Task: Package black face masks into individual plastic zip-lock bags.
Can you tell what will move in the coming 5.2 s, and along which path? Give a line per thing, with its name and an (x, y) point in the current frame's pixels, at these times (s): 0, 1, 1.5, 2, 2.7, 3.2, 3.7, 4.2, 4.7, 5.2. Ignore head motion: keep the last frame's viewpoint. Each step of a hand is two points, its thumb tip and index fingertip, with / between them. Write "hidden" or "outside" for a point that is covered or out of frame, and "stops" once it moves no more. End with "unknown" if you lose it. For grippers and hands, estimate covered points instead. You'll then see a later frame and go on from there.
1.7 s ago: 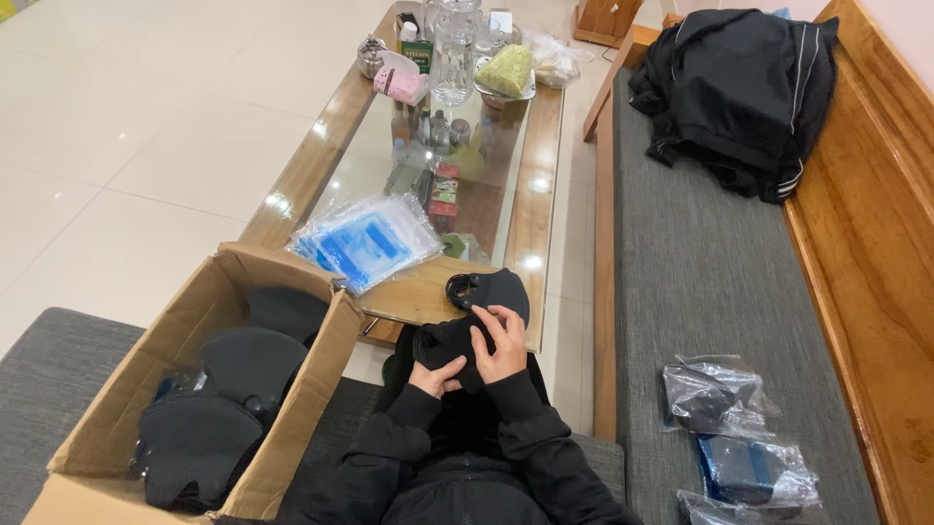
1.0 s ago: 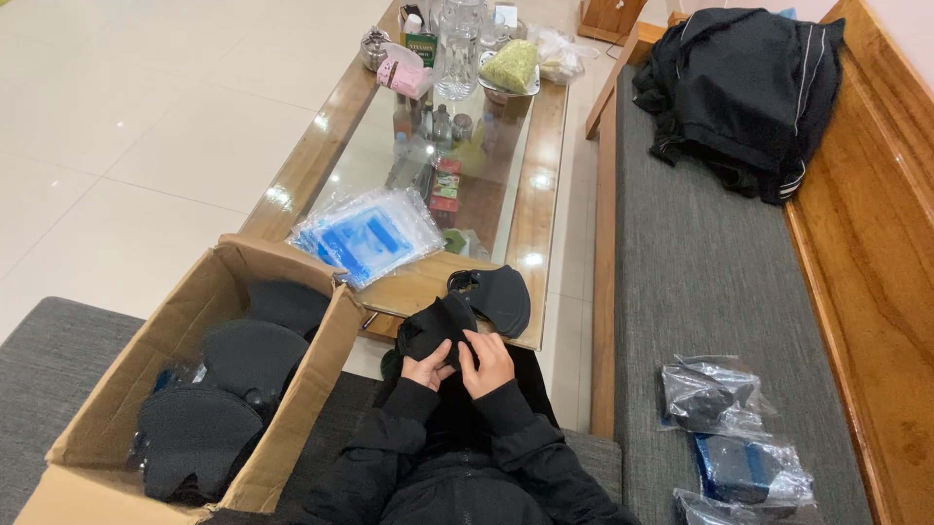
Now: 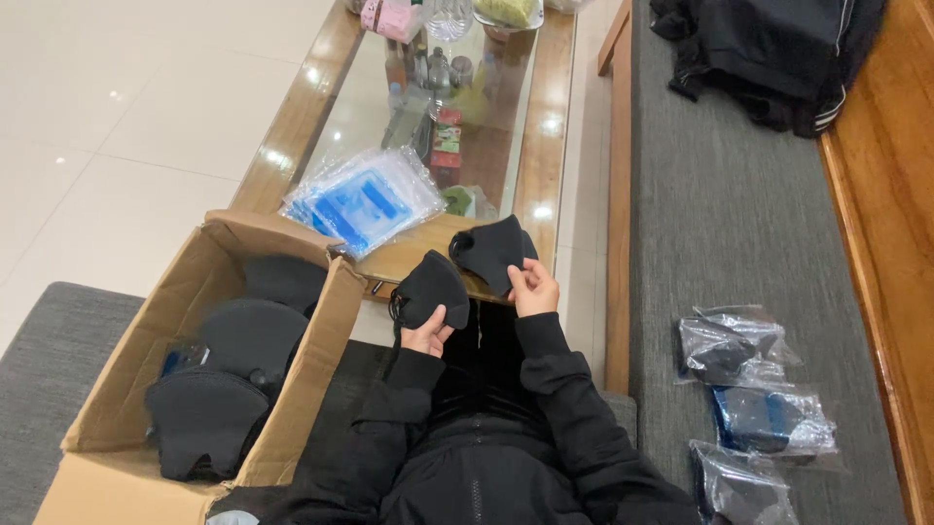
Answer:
bunch of black face masks: (432, 293) (439, 297) (445, 300) (453, 298) (445, 310) (437, 306) (435, 301) stops
left hand: (444, 307)/(434, 295) (449, 308)/(441, 297) (455, 310)/(445, 300) (466, 318)/(455, 303) (474, 322)/(461, 305) (469, 314)/(455, 299) stops
right hand: (513, 270)/(519, 265) (517, 271)/(527, 254) (515, 272)/(524, 256) (469, 301)/(485, 267) (474, 290)/(471, 282) (464, 300)/(465, 291) (466, 307)/(467, 299) (468, 306)/(466, 301) (466, 309)/(469, 306) (472, 304)/(474, 300)

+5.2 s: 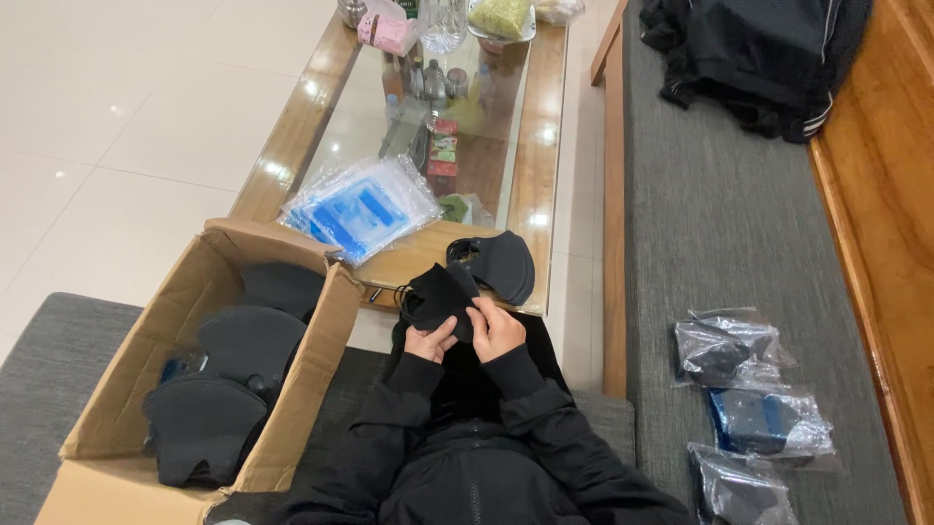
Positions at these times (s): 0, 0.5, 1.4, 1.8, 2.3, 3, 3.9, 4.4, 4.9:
bunch of black face masks: (433, 302) (431, 301) (439, 305) (443, 306) (451, 303) (446, 317) (442, 314) (431, 303) (430, 303)
black face mask: (461, 284) (494, 262) stops
right hand: (469, 308)/(471, 304) (507, 280)/(511, 280) (511, 283)/(517, 270) (501, 284)/(505, 273) (469, 309)/(478, 280) (476, 295)/(475, 274) (464, 305)/(467, 296) (457, 319)/(460, 307) (466, 313)/(465, 306)

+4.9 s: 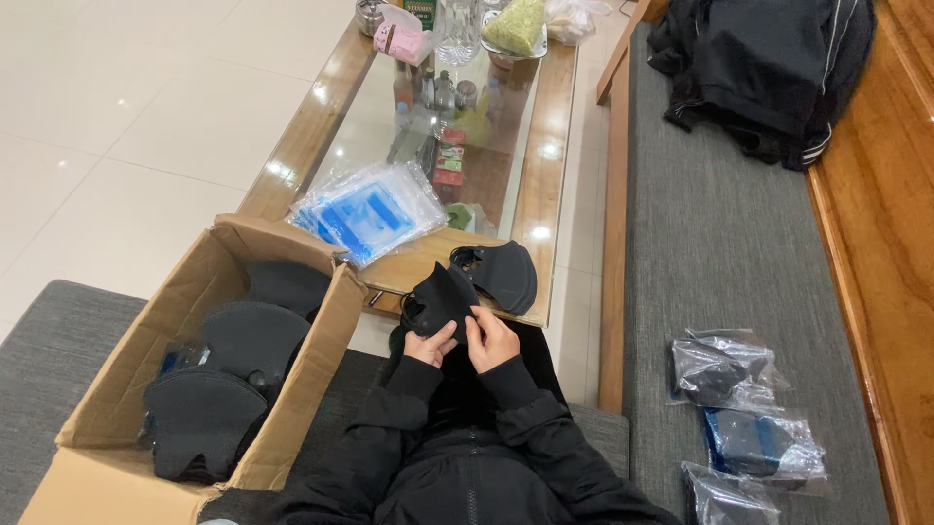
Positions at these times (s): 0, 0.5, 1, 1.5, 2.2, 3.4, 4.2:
bunch of black face masks: (433, 306) (435, 309) (436, 307) (445, 306) (453, 307) (455, 323) (438, 310)
black face mask: (454, 296) (462, 292) (498, 269) stops
left hand: (460, 322)/(449, 316) (457, 325)/(444, 320) (447, 319)/(435, 313) (458, 322)/(447, 316) (471, 324)/(456, 309) (481, 336)/(470, 329) (466, 324)/(454, 312)
right hand: (469, 317)/(468, 310) (472, 312)/(476, 305) (510, 291)/(516, 287) (515, 293)/(531, 276) (470, 320)/(484, 296) (480, 305)/(481, 303) (477, 322)/(476, 317)

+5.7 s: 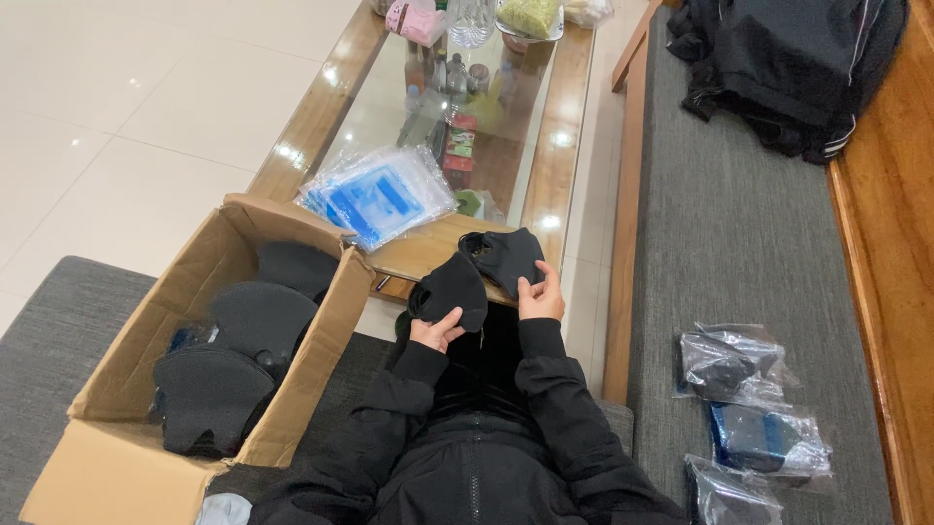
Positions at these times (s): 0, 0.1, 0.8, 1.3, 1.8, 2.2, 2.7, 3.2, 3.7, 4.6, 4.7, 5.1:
black face mask: hidden hidden hidden hidden hidden hidden hidden (463, 282) (469, 276) (505, 258) stops
left hand: (463, 310)/(452, 304) (464, 309)/(451, 299) (470, 312)/(458, 299) (470, 310)/(461, 300) (479, 317)/(471, 307) (476, 317)/(469, 308) (465, 306)/(456, 300) (467, 309)/(456, 298) (467, 311)/(456, 298) (459, 307)/(444, 295) (459, 307)/(446, 295) (465, 308)/(454, 296)
right hand: (523, 280)/(536, 265) (522, 280)/(532, 267) (486, 294)/(494, 279) (480, 303)/(493, 275) (482, 288)/(483, 267) (478, 288)/(489, 293) (474, 307)/(476, 299) (479, 306)/(477, 298) (485, 300)/(486, 294) (531, 272)/(537, 267) (531, 271)/(539, 265) (529, 271)/(538, 259)

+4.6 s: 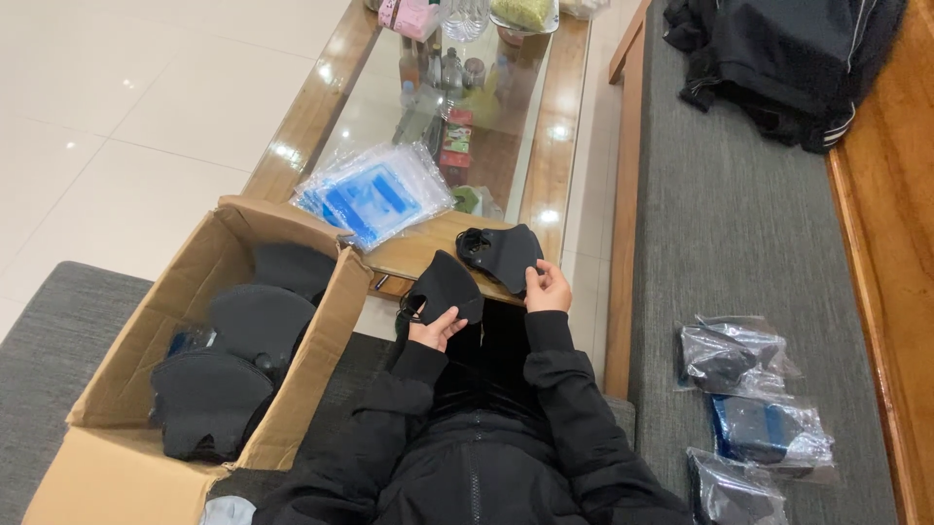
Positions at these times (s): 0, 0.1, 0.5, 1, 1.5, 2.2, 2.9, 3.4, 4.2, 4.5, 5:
bunch of black face masks: (442, 290) (443, 290) (449, 290) (457, 293) (471, 296) (461, 287) (465, 295) (468, 302) (457, 299) stops
black face mask: hidden hidden hidden hidden hidden hidden (486, 276) (514, 239) (511, 227) (510, 244) (512, 246)
left hand: (457, 306)/(443, 295) (458, 307)/(444, 294) (464, 308)/(453, 295) (471, 309)/(461, 301) (483, 320)/(478, 313) (475, 316)/(471, 306) (472, 323)/(456, 318) (481, 314)/(462, 308) (469, 314)/(462, 314) stops
right hand: (530, 270)/(536, 264) (530, 268)/(538, 262) (527, 269)/(536, 257) (526, 268)/(532, 256) (502, 296)/(506, 279) (491, 292)/(489, 281) (510, 278)/(505, 278) (524, 268)/(527, 265) (525, 255)/(535, 237) (531, 264)/(541, 252) (532, 266)/(545, 253)

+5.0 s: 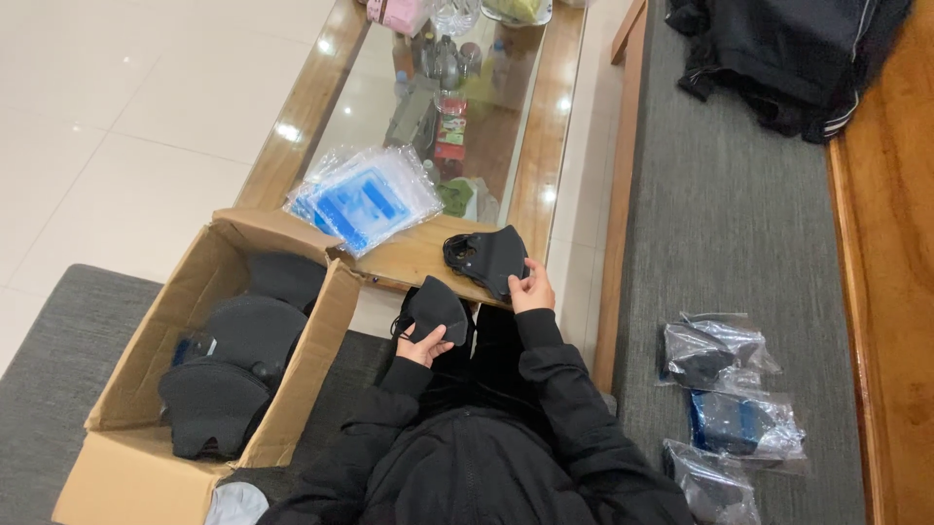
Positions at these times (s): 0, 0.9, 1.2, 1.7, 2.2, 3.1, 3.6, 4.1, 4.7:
bunch of black face masks: (435, 312) (439, 312) (442, 313) (445, 314) (442, 314) (441, 311) (488, 254) stops
left hand: (443, 327)/(436, 323) (444, 328)/(438, 324) (449, 328)/(444, 326) (453, 330)/(446, 333) (450, 327)/(443, 330) (454, 331)/(448, 316) stops
right hand: (511, 277)/(524, 262) (504, 281)/(512, 260) (503, 280)/(511, 259) (501, 284)/(508, 266) (467, 321)/(476, 301) (460, 308)/(457, 304) (511, 262)/(517, 257) (511, 264)/(538, 250) (498, 269)/(525, 253)

